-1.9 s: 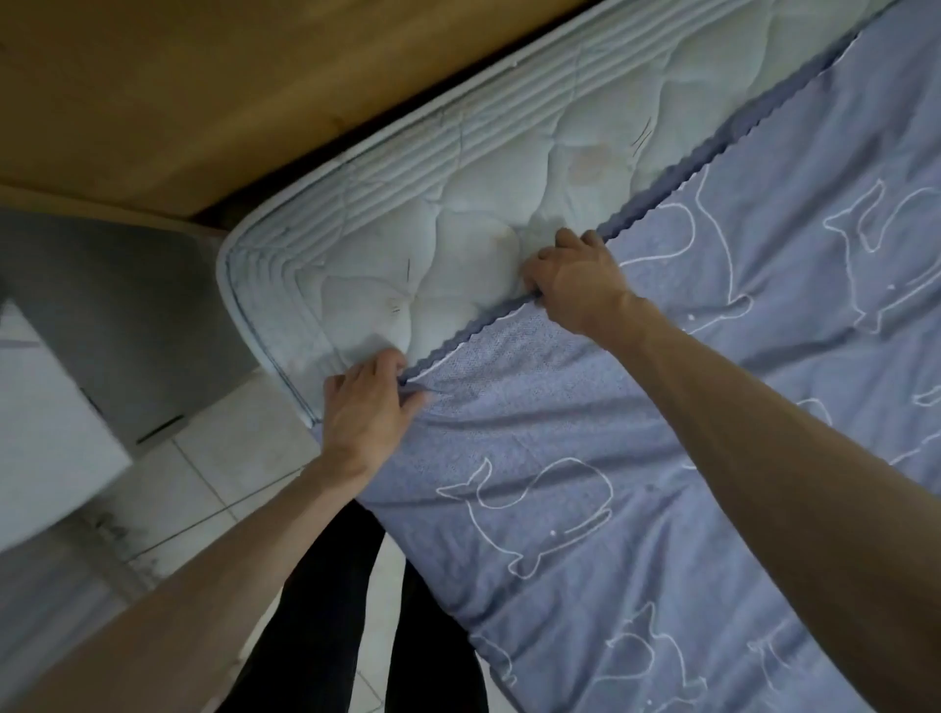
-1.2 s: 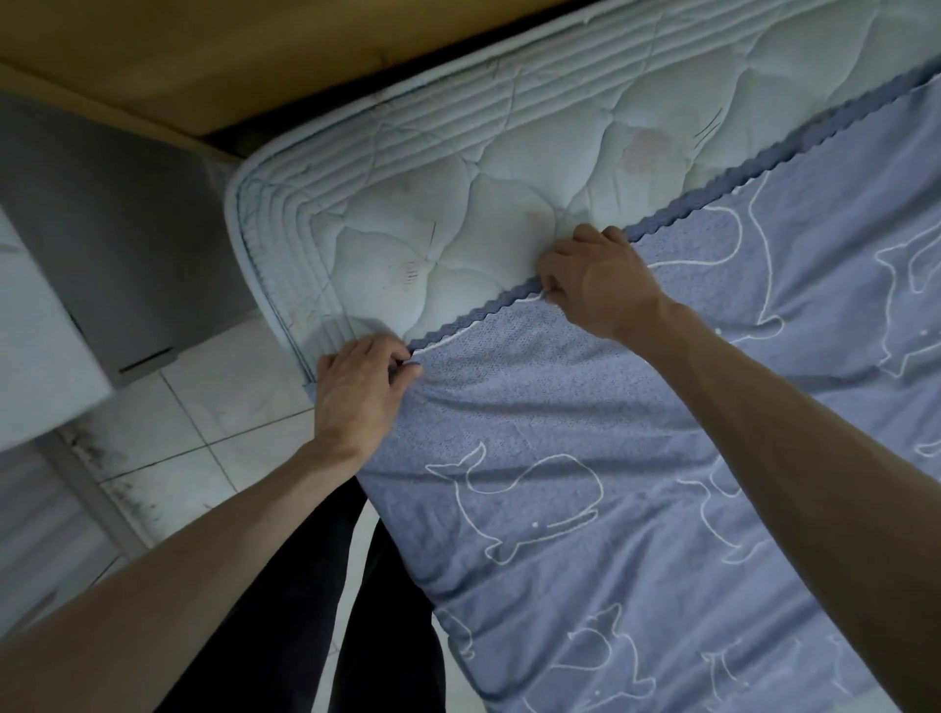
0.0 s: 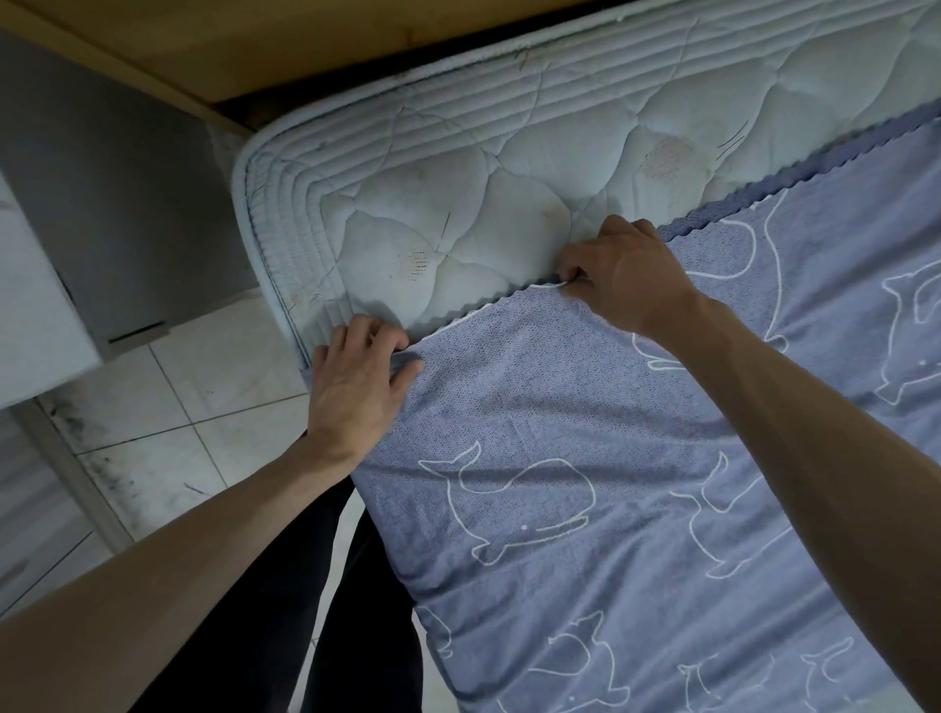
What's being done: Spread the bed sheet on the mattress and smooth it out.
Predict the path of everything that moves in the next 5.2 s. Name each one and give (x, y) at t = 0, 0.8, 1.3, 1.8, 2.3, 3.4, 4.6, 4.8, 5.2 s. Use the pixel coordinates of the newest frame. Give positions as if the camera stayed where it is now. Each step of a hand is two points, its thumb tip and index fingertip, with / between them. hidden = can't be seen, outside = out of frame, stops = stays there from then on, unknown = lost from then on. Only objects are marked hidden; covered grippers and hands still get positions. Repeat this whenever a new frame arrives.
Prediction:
purple whale-print bed sheet: (691, 485) (693, 474) (694, 432) (717, 428) (759, 412) (862, 383) outside outside outside
left hand: (417, 361)/(396, 352) (422, 353)/(402, 347) (409, 283)/(384, 295) (432, 279)/(417, 241) (570, 334)/(592, 273) (593, 291)/(573, 246) outside outside outside
right hand: (564, 285)/(572, 275) (564, 295)/(573, 283) (598, 246)/(601, 230) (656, 234)/(675, 223) (718, 207)/(728, 211) (814, 171)/(810, 168) outside outside outside

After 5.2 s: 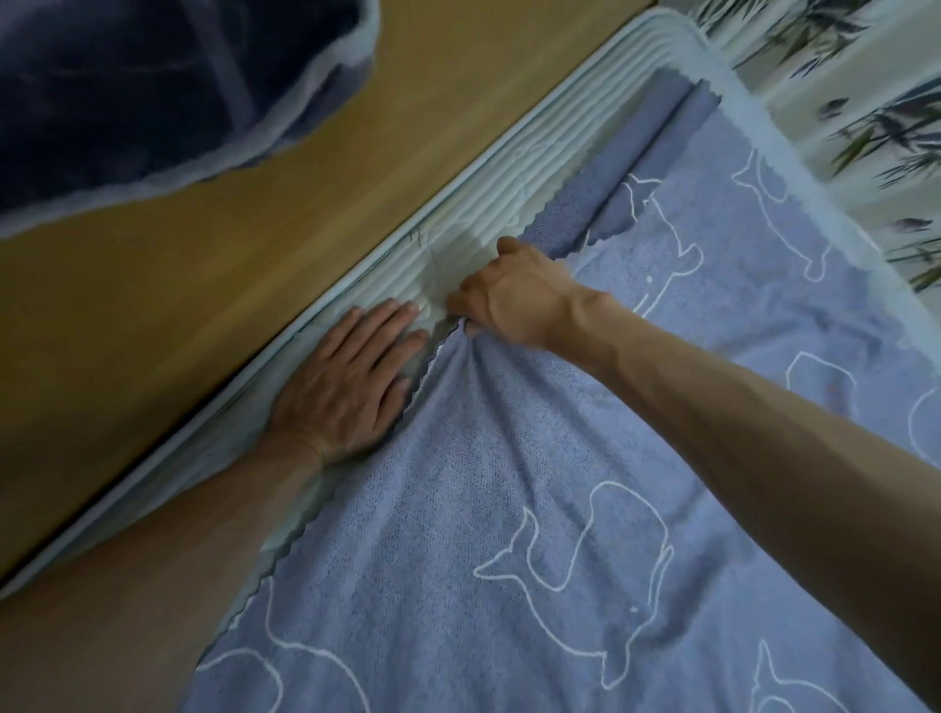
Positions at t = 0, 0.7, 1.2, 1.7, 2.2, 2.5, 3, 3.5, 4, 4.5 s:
purple whale-print bed sheet: (647, 507) (626, 496) (664, 459) (675, 429) (711, 371) (672, 376) (692, 348) (691, 345) (682, 352) (673, 334)
left hand: (406, 368)/(416, 323) (399, 361)/(415, 325) (408, 353)/(418, 331) (470, 276)/(487, 261) (519, 198)/(541, 172) (521, 193)/(534, 177) (523, 194)/(540, 176) (523, 194)/(540, 177) (516, 202)/(534, 179) (519, 200)/(534, 182)
right hand: (462, 319)/(464, 309) (487, 302)/(477, 276) (461, 374)/(459, 315) (494, 298)/(509, 236) (500, 293)/(508, 237) (707, 141)/(728, 99) (691, 90)/(698, 75) (673, 73)/(685, 86) (687, 48)/(686, 63) (684, 32)/(688, 51)

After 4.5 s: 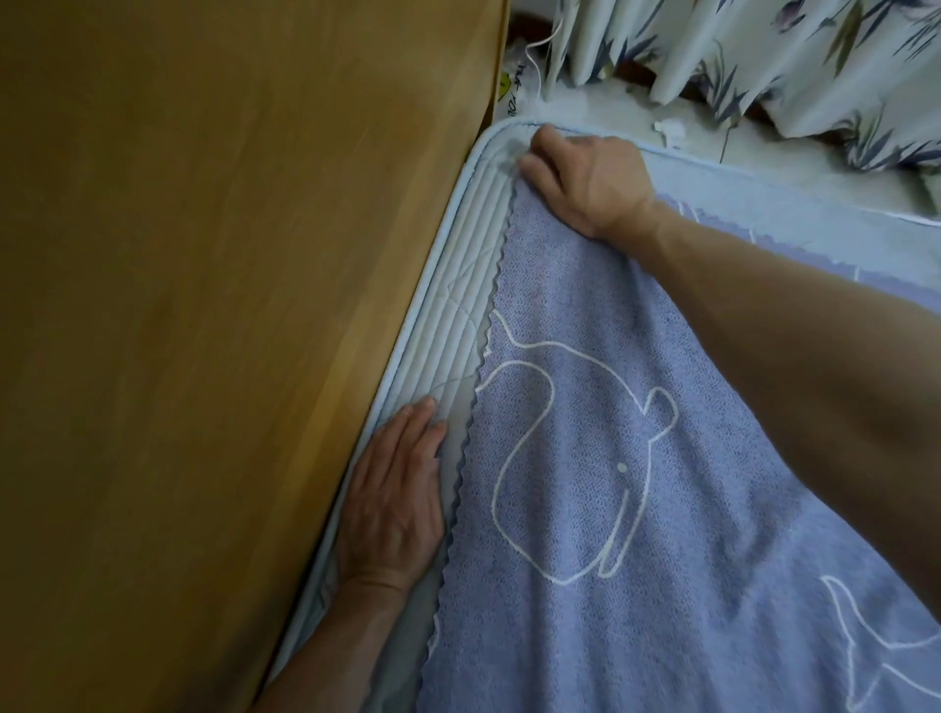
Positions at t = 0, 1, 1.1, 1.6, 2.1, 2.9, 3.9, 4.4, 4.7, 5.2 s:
purple whale-print bed sheet: (698, 529) (733, 572) (763, 617) (809, 694) (848, 682) (847, 554) (844, 560) (863, 612) outside outside
left hand: (425, 455)/(435, 416) (429, 454)/(435, 420) (430, 455)/(436, 422) (428, 449)/(432, 415) (527, 416)/(498, 370) (667, 341)/(622, 291) (663, 345)/(621, 296) unknown
right hand: (526, 154)/(549, 155) (691, 143)/(697, 126) (722, 250)/(739, 202) (854, 534)/(884, 481) (875, 451)/(903, 405) outside outside outside outside outside

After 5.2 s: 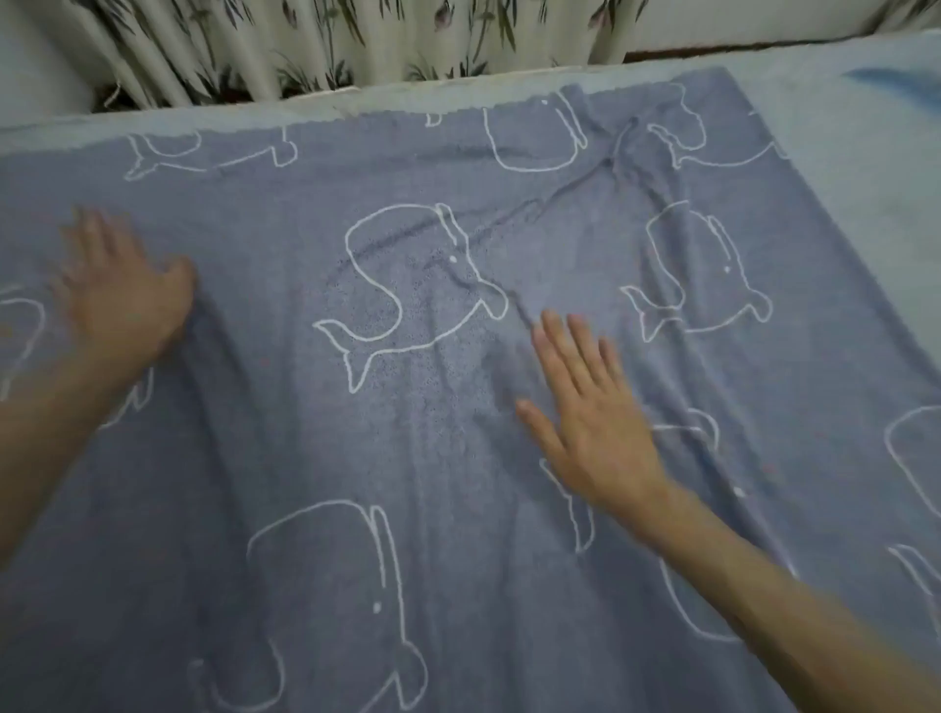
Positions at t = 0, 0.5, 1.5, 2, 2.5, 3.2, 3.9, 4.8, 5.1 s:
purple whale-print bed sheet: (456, 426) (509, 623) outside outside outside outside outside outside outside
left hand: (184, 261)/(124, 237) outside outside outside outside outside outside outside outside
right hand: (523, 396)/(544, 332) (805, 641)/(828, 592) outside outside outside outside outside outside outside

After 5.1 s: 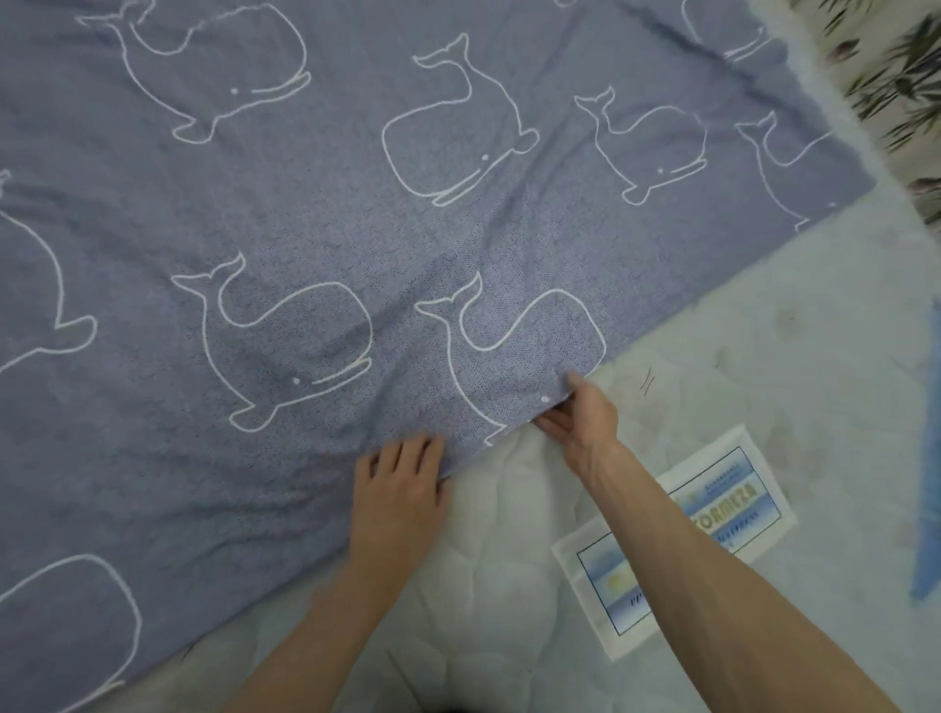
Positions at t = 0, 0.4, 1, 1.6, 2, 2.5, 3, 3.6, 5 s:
purple whale-print bed sheet: (316, 235) (340, 237) (352, 239) (398, 232) (426, 224) (467, 200) (543, 178) (598, 166) (649, 155)
left hand: (440, 477)/(430, 447) (454, 463)/(465, 454) (474, 460)/(477, 461) (540, 426)/(542, 416) (536, 424)/(550, 426) (591, 381)/(594, 376) (711, 347)/(690, 303) (694, 350)/(687, 303) (771, 99)/(787, 83)
right hand: (559, 375)/(548, 382) (603, 329)/(611, 341) (629, 311)/(632, 326) (675, 284)/(672, 301) (685, 304)/(681, 309) (732, 254)/(727, 274) (718, 290)/(720, 288) (780, 256)/(782, 254) (864, 211)/(806, 237)

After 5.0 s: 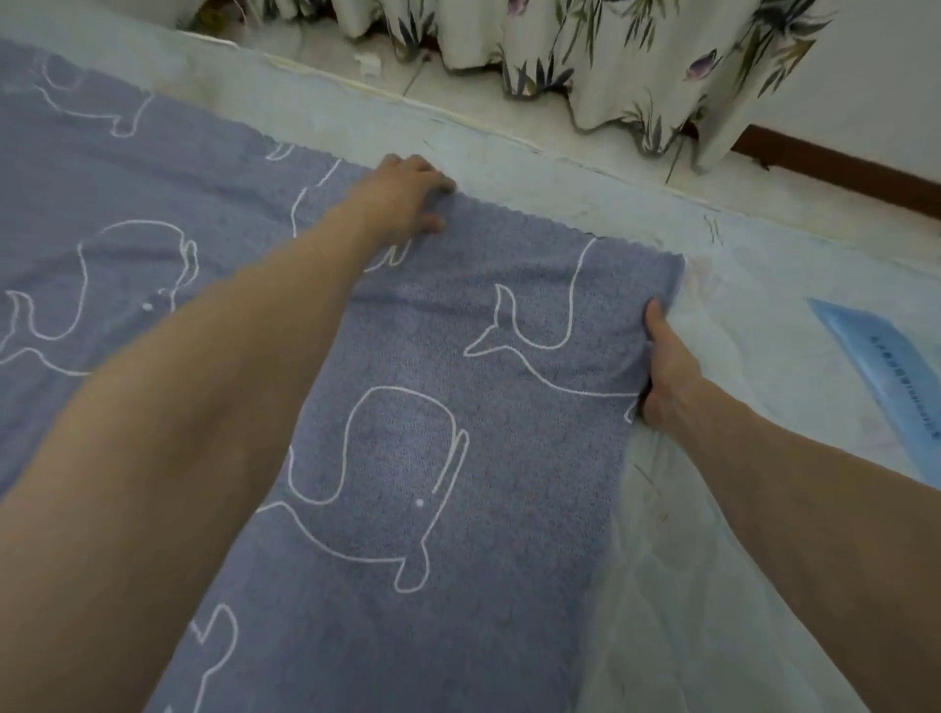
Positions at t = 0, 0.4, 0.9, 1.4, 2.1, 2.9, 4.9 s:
purple whale-print bed sheet: (360, 412) (334, 380) (280, 373) (188, 449) (203, 422) (192, 461) outside
left hand: (440, 224)/(445, 185) (468, 195)/(458, 185) (492, 375)/(477, 347) (515, 553)/(514, 490) (377, 228)/(316, 224) (425, 435)/(413, 437) outside
right hand: (643, 294)/(611, 329) (639, 297)/(609, 335) (655, 289)/(621, 337) (657, 289)/(609, 323) (654, 287)/(605, 320) (649, 293)/(605, 320) (675, 398)/(654, 383)

